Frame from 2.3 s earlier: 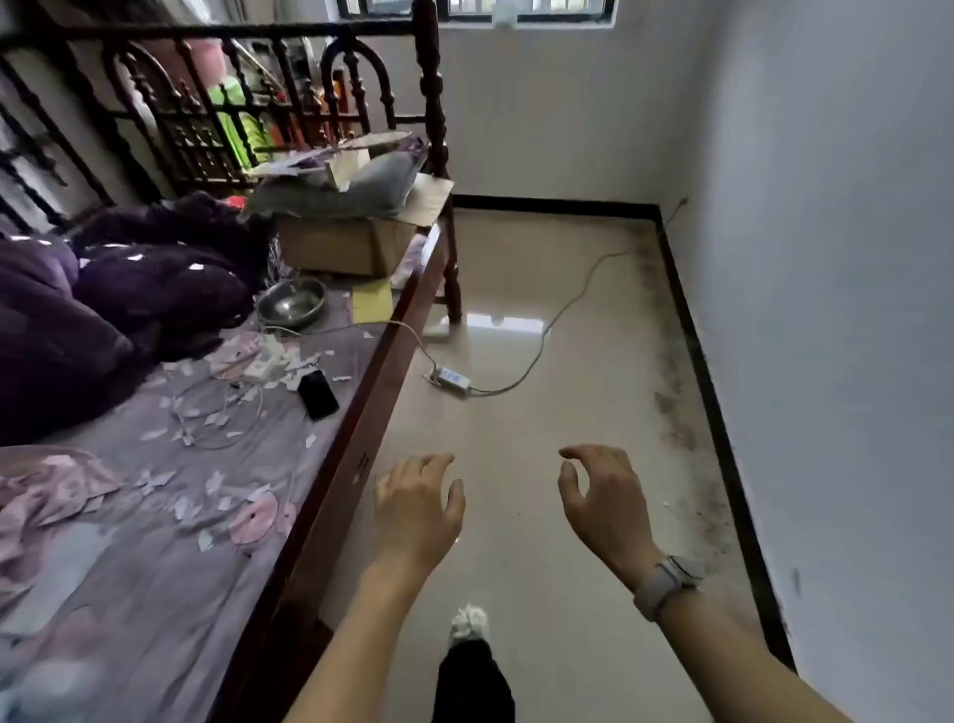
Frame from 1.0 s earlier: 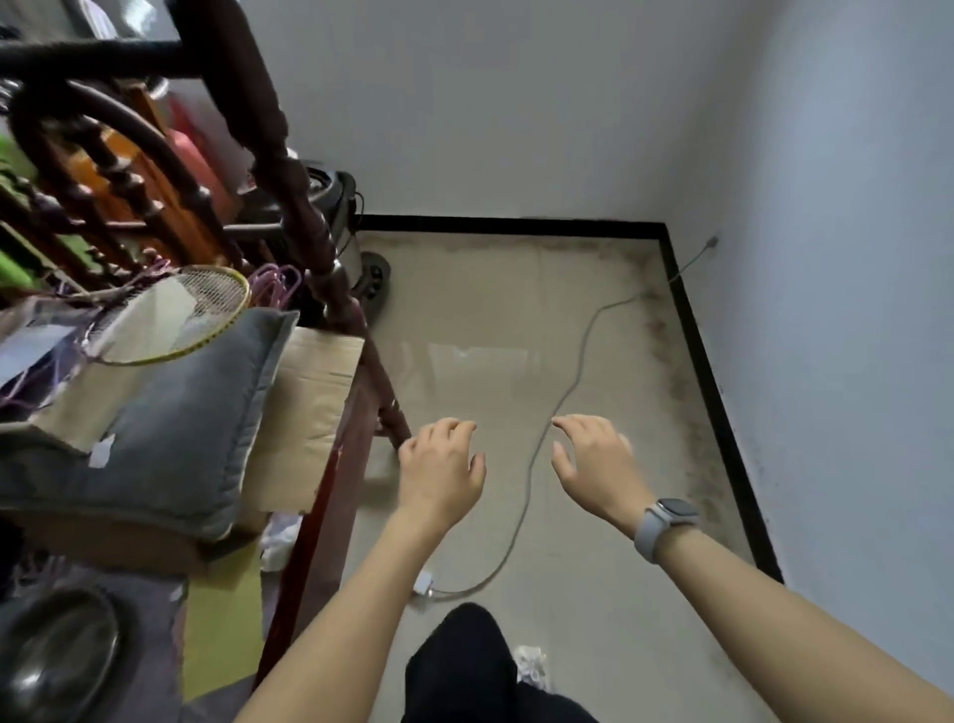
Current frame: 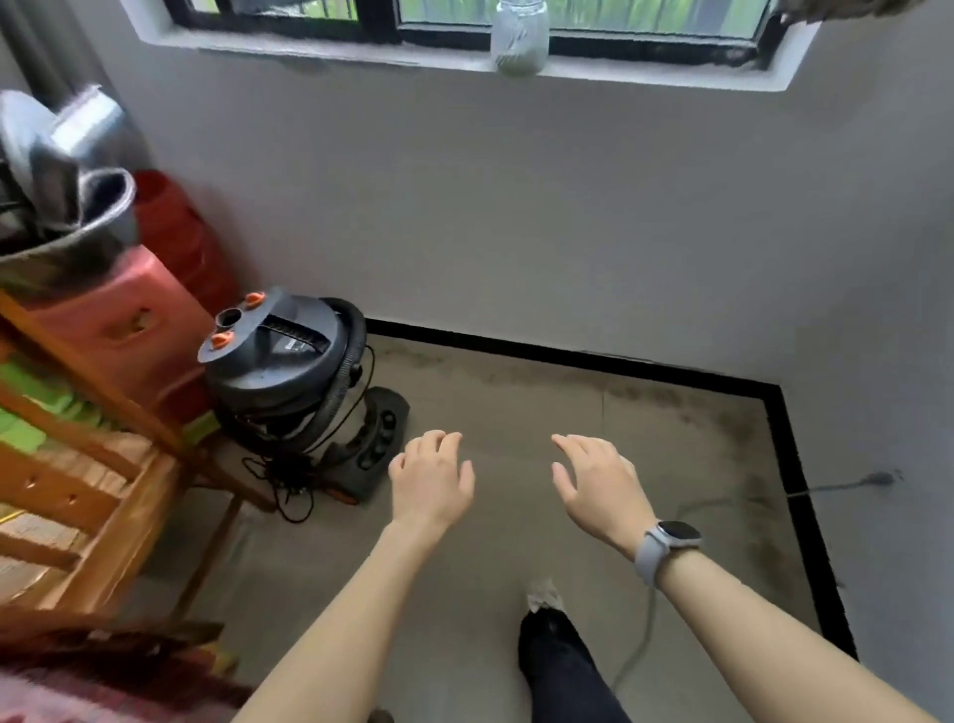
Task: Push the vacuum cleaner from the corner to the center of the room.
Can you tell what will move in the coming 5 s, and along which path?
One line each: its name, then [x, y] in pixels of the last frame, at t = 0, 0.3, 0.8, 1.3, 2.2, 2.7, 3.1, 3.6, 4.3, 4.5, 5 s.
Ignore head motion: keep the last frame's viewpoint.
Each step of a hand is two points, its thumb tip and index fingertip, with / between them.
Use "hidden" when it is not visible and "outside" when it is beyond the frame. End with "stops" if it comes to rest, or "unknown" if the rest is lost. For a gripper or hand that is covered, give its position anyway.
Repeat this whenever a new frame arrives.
grey canister vacuum cleaner: [291, 380] [291, 380] [291, 380] [293, 364] [334, 381] [376, 426] [411, 470] [493, 554] outside outside outside
black ribbed vacuum hose: [340, 380] [340, 380] [340, 380] [340, 380] [385, 323] [401, 347] [411, 379] [457, 456] [567, 685] outside outside
left hand: [464, 458]/[455, 430] [397, 374]/[382, 360] [246, 322]/[229, 316] [257, 353]/[235, 346] [315, 387]/[301, 381] [387, 437]/[367, 439] [451, 475]/[431, 488] [558, 555]/[549, 581] outside outside outside
right hand: [555, 459]/[552, 428] [482, 345]/[476, 330] [315, 294]/[313, 288] [278, 337]/[282, 319] [338, 359]/[333, 341] [393, 402]/[375, 386] [439, 440]/[410, 428] [526, 514]/[489, 517] outside outside outside

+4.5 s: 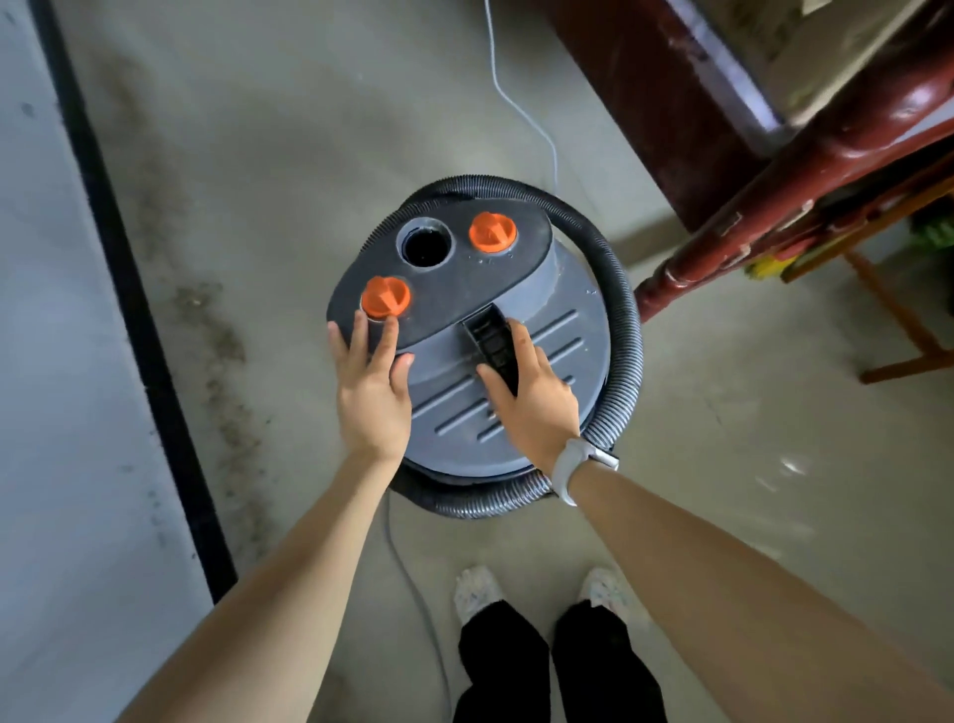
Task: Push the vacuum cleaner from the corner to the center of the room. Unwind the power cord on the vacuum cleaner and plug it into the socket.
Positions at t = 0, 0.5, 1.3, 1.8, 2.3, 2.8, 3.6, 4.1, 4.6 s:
grey canister vacuum cleaner: [474, 340] [439, 241] [380, 173] stops
black power cord with plug: hidden hidden [330, 265] [302, 257] [319, 188] [342, 47] [140, 111] outside outside
black ribbed vacuum hose: [626, 343] [591, 255] [566, 231] [378, 214] stops
left hand: [406, 353]/[389, 323] [355, 222]/[340, 189] [270, 204]/[233, 175] [282, 244]/[289, 252] [296, 195]/[288, 193] [254, 126]/[246, 114] [24, 111]/[39, 83] outside outside
right hand: [483, 362]/[511, 313] [422, 234]/[450, 198] [368, 176]/[403, 147] [392, 214]/[419, 162] [397, 256]/[389, 223] [472, 45]/[490, 70] [346, 82]/[352, 85] [116, 183]/[76, 132] [24, 11]/outside

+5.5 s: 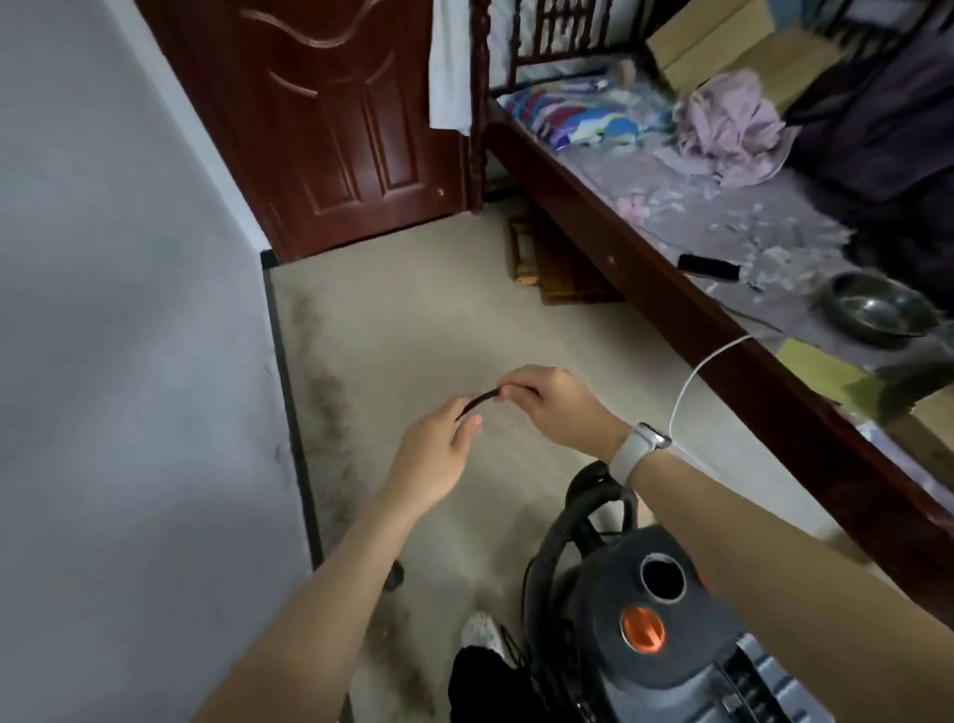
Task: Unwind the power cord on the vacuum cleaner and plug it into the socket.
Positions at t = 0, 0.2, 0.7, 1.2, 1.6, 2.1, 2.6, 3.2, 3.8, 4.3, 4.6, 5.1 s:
black power cord with plug: [480, 398] [490, 306] [562, 265] [609, 274] [633, 286] [614, 321] [582, 377] [619, 445] [631, 483] [648, 474] [660, 484] [676, 475]
left hand: [470, 413]/[473, 394] [435, 322]/[448, 334] [532, 254]/[534, 262] [582, 236]/[582, 247] [629, 249]/[629, 256] [643, 293]/[637, 298] [612, 362]/[606, 366] [634, 444]/[633, 446] [634, 472]/[637, 482] [646, 465]/[649, 474] [651, 466]/[650, 470] [684, 481]/[680, 486]
right hand: [503, 384]/[495, 394] [526, 321]/[520, 324] [583, 275]/[581, 281] [619, 314]/[622, 326] [609, 321]/[605, 330] [578, 332]/[563, 336] [543, 374]/[532, 365] [602, 476]/[614, 493] [590, 488]/[599, 506] [643, 475]/[654, 486] [628, 496]/[633, 511] [651, 450]/[663, 463]

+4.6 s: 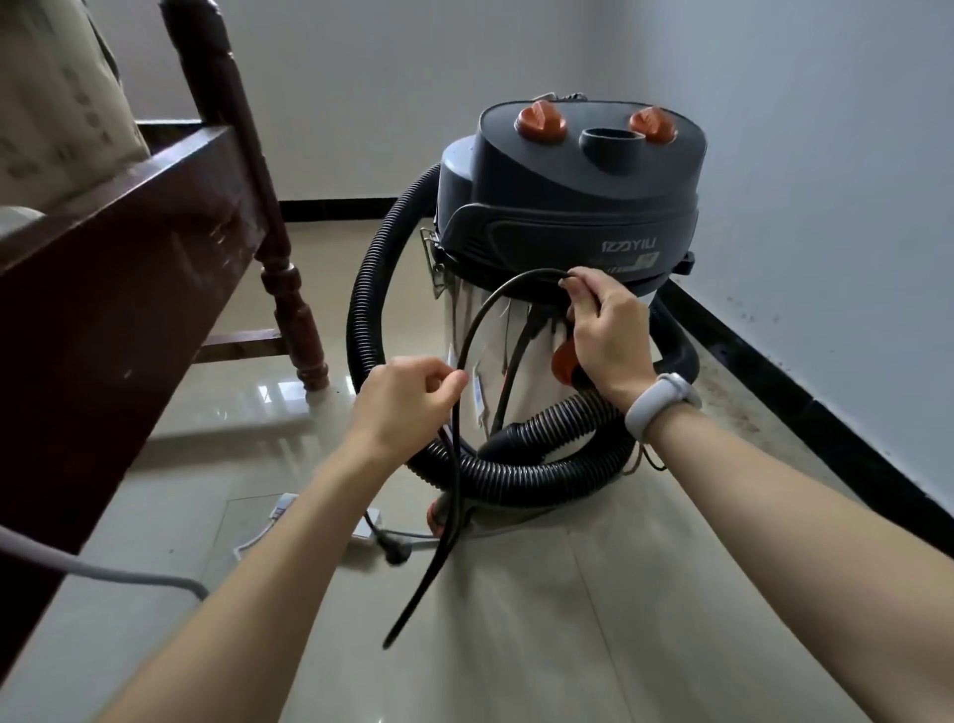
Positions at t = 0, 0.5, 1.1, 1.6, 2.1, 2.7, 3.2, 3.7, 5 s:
black power cord with plug: [484, 306] [503, 203] [601, 250] [707, 172] [716, 174] [770, 113] [715, 249] [730, 228] [635, 449]
left hand: [463, 367]/[459, 383] [478, 222]/[478, 242] [570, 293]/[526, 322] [655, 201]/[627, 197] [622, 258]/[616, 275] [681, 225]/[701, 234] [653, 290]/[650, 293] [657, 267]/[657, 257] [657, 348]/[652, 373]
right hand: [573, 278]/[569, 272] [474, 333]/[465, 310] [658, 223]/[672, 226] [753, 213]/[746, 224] [717, 253]/[714, 268] [778, 221]/[768, 233] [697, 289]/[704, 302] [723, 246]/[728, 263] [622, 474]/[615, 473]

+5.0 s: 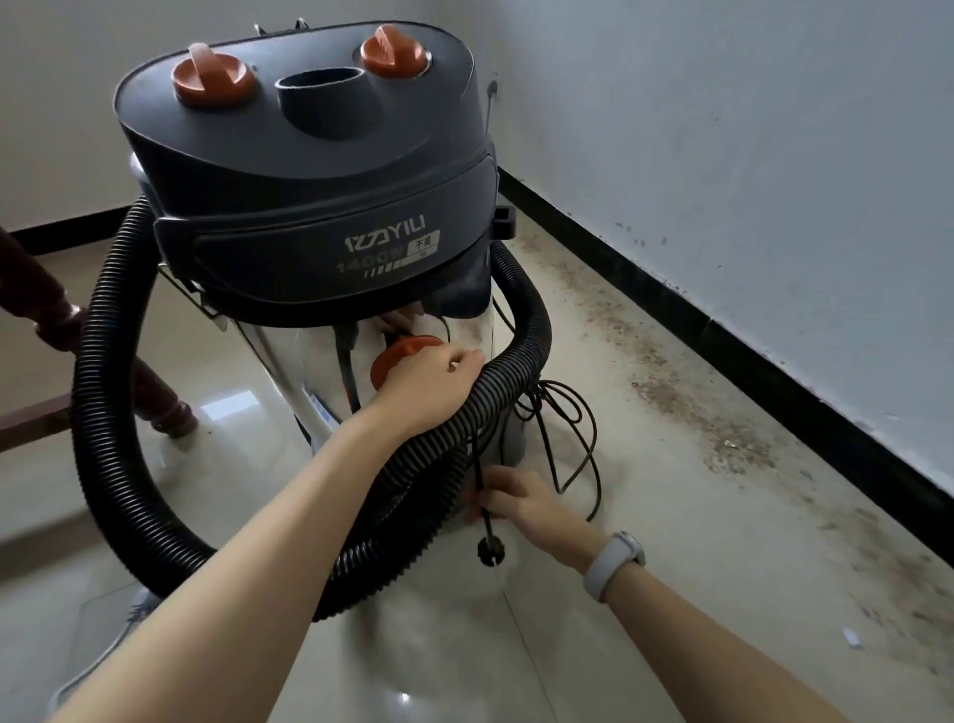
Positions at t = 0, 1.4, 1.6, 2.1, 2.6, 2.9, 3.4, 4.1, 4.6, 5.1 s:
black power cord with plug: [480, 470] [297, 690] [331, 640] [344, 635] [379, 677] [385, 646] [349, 657] [319, 705] outside [308, 716]
white power strip: [146, 602] [146, 602] [146, 602] [190, 606] [199, 716] [205, 710] [220, 705] outside stops
left hand: [479, 343]/[483, 372] [260, 706]/[271, 686] [270, 645]/[252, 606] [259, 651]/[256, 579] outside/[286, 681] [297, 652]/[272, 641] [244, 680]/[231, 664] outside/[262, 721] outside outside
right hand: [480, 494]/[464, 501] [305, 694]/[315, 693] [350, 671]/[345, 668] [352, 660]/[345, 634] [382, 697]/[377, 708] [379, 665]/[381, 666] [341, 661]/[350, 658] [316, 697]/[311, 706] [297, 715]/outside [312, 706]/[311, 713]

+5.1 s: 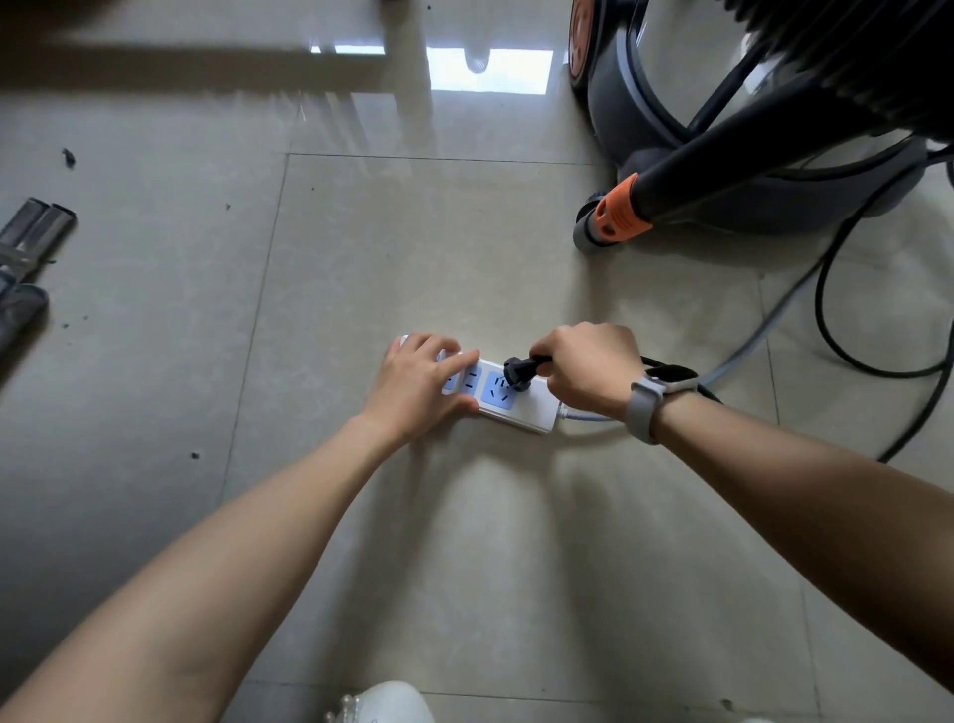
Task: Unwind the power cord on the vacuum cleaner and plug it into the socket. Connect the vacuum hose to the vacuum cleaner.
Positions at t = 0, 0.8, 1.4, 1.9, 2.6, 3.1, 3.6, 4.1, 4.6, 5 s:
black power cord with plug: [529, 367] [515, 373] [507, 377] [502, 378] [549, 370] [832, 412] stops
black ribbed vacuum hose: [857, 60] [857, 60] [857, 60] [857, 60] [857, 60] [857, 60] outside outside outside hidden
white power strip: [480, 386] [477, 385] [477, 385] [475, 383] [394, 353] [393, 341] stops
left hand: [469, 406]/[466, 361] [471, 405]/[456, 351] [469, 407]/[447, 346] [469, 406]/[453, 353] [485, 372]/[492, 297] outside unknown
right hand: [558, 357]/[547, 364] [503, 372]/[499, 364] [498, 365]/[498, 363] [492, 376]/[494, 371] [585, 393]/[578, 393] unknown

